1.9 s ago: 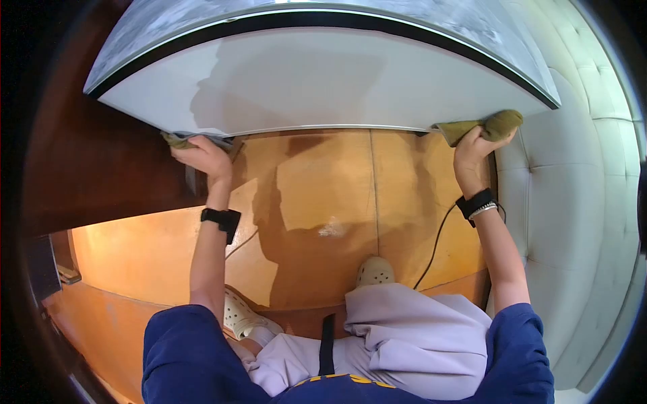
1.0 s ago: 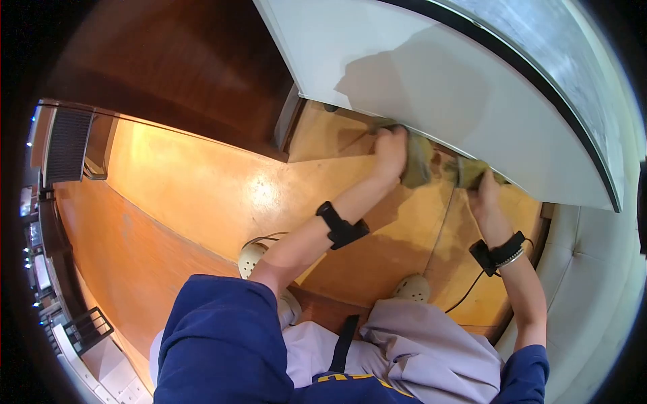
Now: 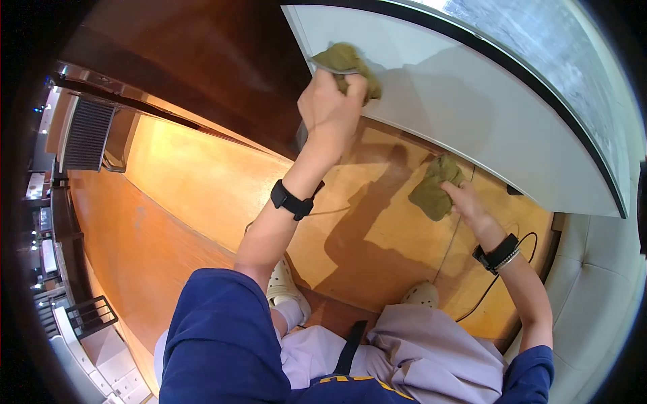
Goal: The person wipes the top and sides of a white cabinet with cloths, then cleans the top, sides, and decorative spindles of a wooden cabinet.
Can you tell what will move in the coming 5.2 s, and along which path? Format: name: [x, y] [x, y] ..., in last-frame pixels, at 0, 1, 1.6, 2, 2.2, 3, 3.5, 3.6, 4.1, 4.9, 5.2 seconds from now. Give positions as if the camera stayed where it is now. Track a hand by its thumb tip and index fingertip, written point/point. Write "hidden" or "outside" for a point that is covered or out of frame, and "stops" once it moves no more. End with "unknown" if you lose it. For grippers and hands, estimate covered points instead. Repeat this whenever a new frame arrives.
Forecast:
olive green cloth: [347, 68] [401, 129] [412, 83] [414, 151] [393, 176] [231, 208] [258, 160] [264, 166] [267, 180] [265, 173] [266, 174]
olive green cloth: [437, 187] [448, 151] [563, 175] [498, 201] [464, 207] [381, 182] [417, 197] [412, 193] [343, 155] [314, 148] [319, 128]
left hand: [356, 73]/[344, 64] [392, 150]/[403, 140] [420, 113]/[426, 91] [401, 167]/[416, 156] [383, 187]/[396, 174] [227, 219]/[230, 192] [259, 164]/[250, 140] [263, 157]/[259, 135] [264, 174]/[259, 140] [264, 174]/[262, 150] [265, 174]/[263, 150]
right hand: [442, 184]/[440, 186] [467, 160]/[455, 148] [565, 181]/[567, 169] [503, 209]/[498, 193] [475, 216]/[468, 200] [382, 168]/[380, 168] [421, 188]/[419, 182] [415, 187]/[414, 180] [345, 160]/[346, 144] [320, 146]/[313, 133] [325, 129]/[323, 108]

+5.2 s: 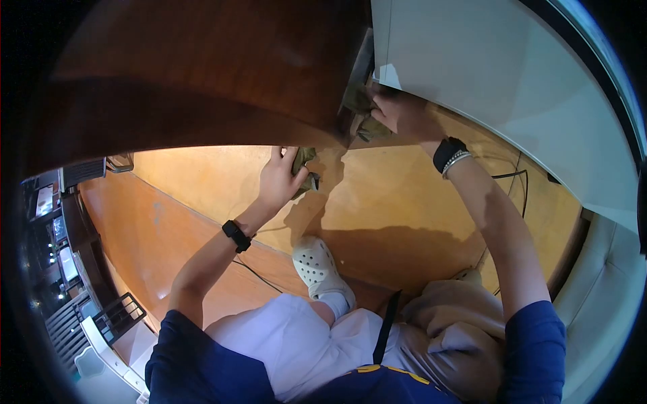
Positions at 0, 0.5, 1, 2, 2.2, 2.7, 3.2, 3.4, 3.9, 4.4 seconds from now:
olive green cloth: [364, 111] [357, 130] [368, 101] [360, 112] [362, 159] [344, 107] [350, 26] [355, 59] [355, 95] [362, 54]
right hand: [371, 113]/[366, 88] [369, 135]/[358, 112] [367, 97]/[378, 92] [359, 109]/[360, 83] [348, 134]/[343, 128] [348, 112]/[339, 95] [338, 33]/[347, 20] [352, 42]/[361, 36] [354, 110]/[353, 89] [363, 78]/[359, 54]

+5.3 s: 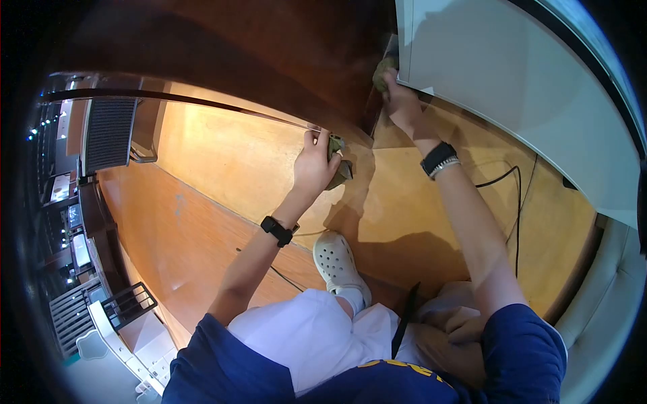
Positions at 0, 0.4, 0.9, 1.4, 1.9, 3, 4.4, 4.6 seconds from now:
olive green cloth: [339, 162] [338, 160] [190, 173] [298, 145] [46, 161] [115, 99] [56, 155] [86, 133]
olive green cloth: [384, 77] [376, 134] [256, 78] [357, 131] hidden [322, 131] [330, 108] [336, 96]
left hand: [337, 156]/[326, 127] [335, 155]/[324, 125] [306, 158]/[263, 99] [319, 148]/[283, 119] [51, 176]/[78, 73] [122, 101]/[128, 50] unknown
right hand: [388, 94]/[382, 76] [382, 139]/[369, 124] [287, 184]/[243, 126] [354, 162]/[349, 142] unknown

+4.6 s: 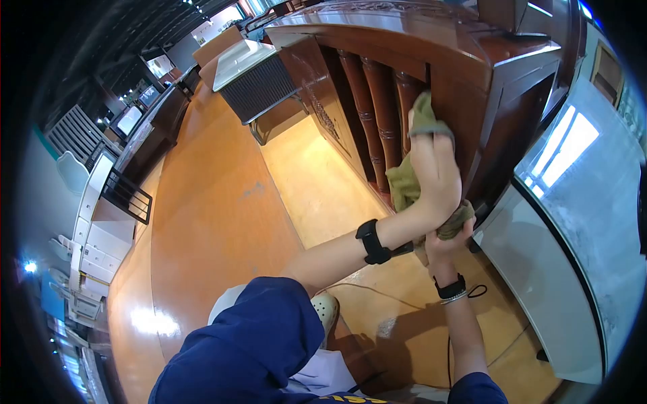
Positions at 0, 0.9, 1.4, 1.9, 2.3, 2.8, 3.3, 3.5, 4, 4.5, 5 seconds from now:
olive green cloth: [412, 151] [412, 165] [411, 193] [410, 222] [418, 193] [421, 223] [432, 137] [432, 142] [429, 171] [464, 71] [365, 70]
olive green cloth: [455, 220] [452, 230] [463, 214] [473, 174] [460, 188] [433, 249] [427, 264] [436, 253] [451, 228] [438, 240] [437, 241]
left hand: [435, 140]/[441, 128] [431, 136]/[443, 131] [421, 159]/[437, 165] [424, 197]/[433, 202] [437, 197]/[442, 184] [418, 195]/[429, 192] [445, 141]/[432, 106] [443, 147]/[430, 113] [456, 182]/[434, 143] [507, 78]/[491, 31] [366, 32]/[373, 30]
right hand: [422, 218]/[464, 212] [430, 227]/[461, 215] [447, 210]/[482, 197] [461, 139]/[505, 121] [449, 172]/[489, 160] [426, 243]/[449, 233] [422, 261]/[439, 251] [426, 253]/[445, 241] [430, 227]/[456, 220] [427, 234]/[452, 228] [427, 234]/[452, 230]

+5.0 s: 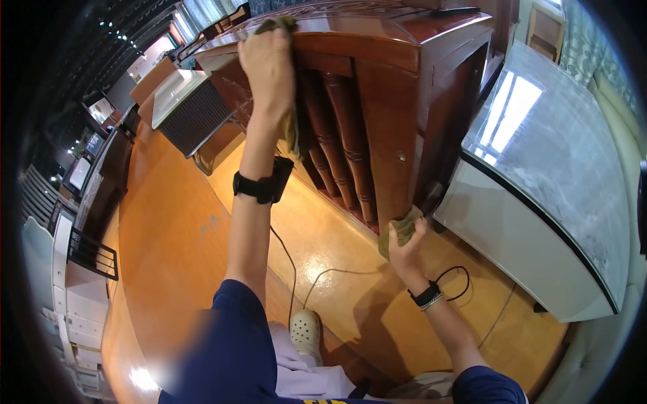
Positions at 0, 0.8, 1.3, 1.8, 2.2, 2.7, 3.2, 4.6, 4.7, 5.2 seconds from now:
olive green cloth: [288, 76] [414, 119] [347, 68] [305, 98] [333, 68] [322, 60] [330, 89] [350, 94] [361, 116] [391, 195]
olive green cloth: [400, 231] [390, 245] [395, 247] [437, 199] [413, 123] [455, 140] [515, 33] [528, 44] [521, 30] hidden
left hand: [282, 35]/[291, 32] [433, 99]/[426, 43] [335, 33]/[314, 11] [273, 41]/[274, 21] [324, 43]/outside [323, 29]/outside [335, 32]/[327, 9] [386, 80]/[370, 30] [422, 109]/[412, 50] [393, 201]/[406, 184]
right hand: [389, 227]/[413, 216] [392, 234]/[421, 223] [397, 241]/[421, 235] [410, 222]/[452, 190] [402, 133]/[415, 82] [467, 45]/[474, 30] outside/[463, 7] [481, 20]/[478, 27] [493, 15]/[489, 22] [508, 28]/[499, 31]

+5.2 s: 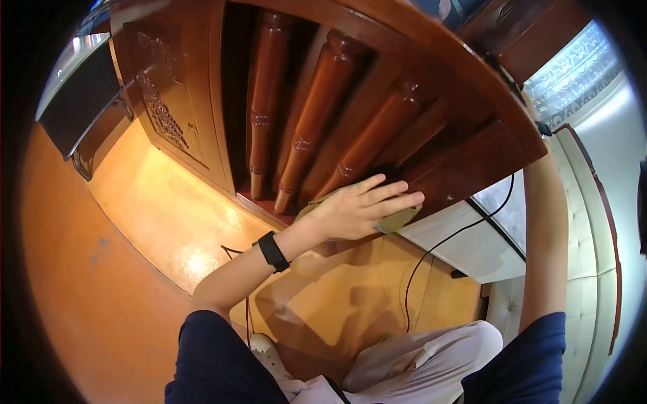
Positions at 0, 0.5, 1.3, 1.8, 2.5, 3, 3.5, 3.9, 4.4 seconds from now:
olive green cloth: [384, 215] [362, 110] [344, 157] [338, 157] [319, 194] [329, 180] [343, 171] [303, 213] [304, 211]
olive green cloth: hidden hidden hidden hidden hidden [522, 192] [367, 223] [351, 241] [396, 221]
left hand: [382, 220]/[406, 206] [383, 112]/[372, 81] [434, 114]/[382, 60] [430, 120]/[392, 73] [339, 200]/[324, 169] [356, 184]/[336, 151] [362, 179]/[343, 140] [324, 217]/[311, 196] [330, 211]/[319, 185]
right hand: [506, 83]/[493, 79] [508, 97]/[497, 92] [504, 103]/[493, 97] unknown

